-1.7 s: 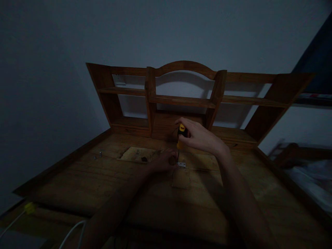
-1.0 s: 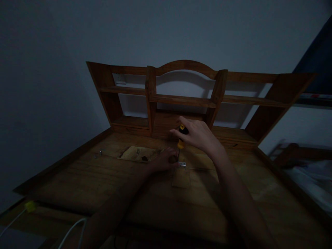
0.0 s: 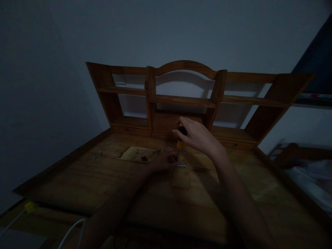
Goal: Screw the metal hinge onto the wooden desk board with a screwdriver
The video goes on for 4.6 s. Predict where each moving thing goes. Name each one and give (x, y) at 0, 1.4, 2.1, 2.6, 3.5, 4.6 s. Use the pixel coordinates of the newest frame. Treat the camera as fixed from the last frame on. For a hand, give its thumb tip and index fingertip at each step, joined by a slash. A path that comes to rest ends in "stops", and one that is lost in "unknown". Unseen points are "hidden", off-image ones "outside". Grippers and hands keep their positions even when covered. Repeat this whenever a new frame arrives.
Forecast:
left hand: (179, 163)/(178, 159) (179, 164)/(178, 159) (179, 163)/(177, 160) (178, 164)/(178, 159) (178, 164)/(178, 159) (175, 171)/(177, 153)

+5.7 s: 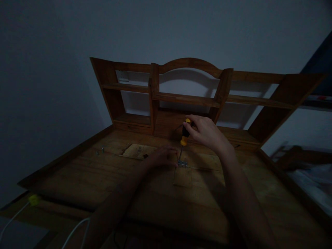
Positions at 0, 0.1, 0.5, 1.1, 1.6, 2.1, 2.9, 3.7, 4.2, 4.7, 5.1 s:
right hand: (186, 124)/(186, 122) (184, 124)/(187, 123) (180, 123)/(190, 127) (183, 126)/(183, 123) (182, 127)/(182, 121) (183, 128)/(183, 125) (184, 131)/(181, 123) (182, 128)/(185, 120) (182, 128)/(183, 121) (184, 129)/(180, 120) (182, 128)/(185, 123)

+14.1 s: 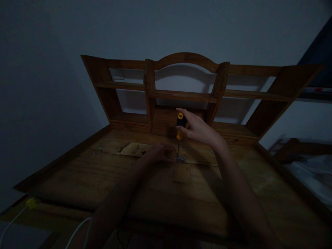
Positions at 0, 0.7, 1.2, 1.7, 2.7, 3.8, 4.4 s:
right hand: (180, 127)/(176, 110) (184, 128)/(177, 109) (187, 127)/(178, 109) (186, 122)/(178, 110) (187, 118)/(179, 111) (184, 127)/(178, 113) (180, 123)/(179, 113)

